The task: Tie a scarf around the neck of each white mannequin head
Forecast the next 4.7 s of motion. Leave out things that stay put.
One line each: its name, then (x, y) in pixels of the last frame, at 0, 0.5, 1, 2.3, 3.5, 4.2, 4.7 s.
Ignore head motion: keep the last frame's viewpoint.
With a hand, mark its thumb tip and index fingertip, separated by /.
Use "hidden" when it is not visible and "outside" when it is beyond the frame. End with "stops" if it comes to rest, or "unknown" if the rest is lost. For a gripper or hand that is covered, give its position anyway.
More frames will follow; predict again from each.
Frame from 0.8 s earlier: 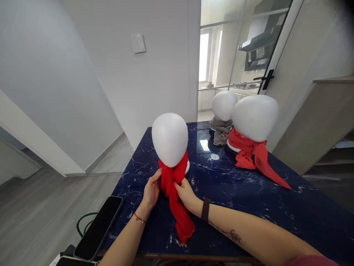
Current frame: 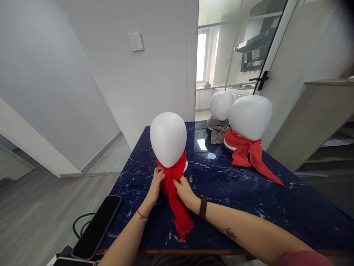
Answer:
bright red scarf: (171, 185) (172, 184) (170, 185) (172, 176) (170, 181) (169, 186) (169, 186)
left hand: (164, 174)/(167, 174) (167, 178)/(166, 178) (162, 178)/(165, 174) (167, 177)/(168, 177) (165, 176)/(166, 177) (169, 180)/(168, 179) (169, 178)/(164, 172)
right hand: (172, 178)/(169, 172) (172, 176)/(171, 173) (170, 182)/(173, 188) (178, 171)/(180, 168) (164, 195)/(166, 192) (173, 190)/(174, 181) (160, 225)/(163, 224)

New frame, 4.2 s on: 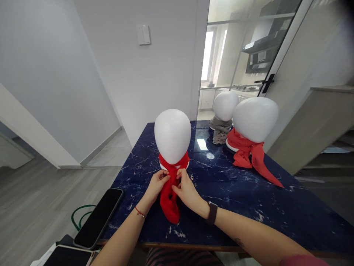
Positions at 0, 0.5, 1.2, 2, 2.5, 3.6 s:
left hand: (172, 176)/(170, 175) (171, 175)/(167, 168) (163, 169)/(164, 171) (163, 169)/(166, 165) (164, 165)/(165, 164) (162, 166)/(161, 167)
right hand: (175, 187)/(176, 178) (163, 219)/(165, 218) (177, 176)/(176, 176) (187, 165)/(185, 160) (176, 168)/(173, 167) (188, 157)/(188, 160)

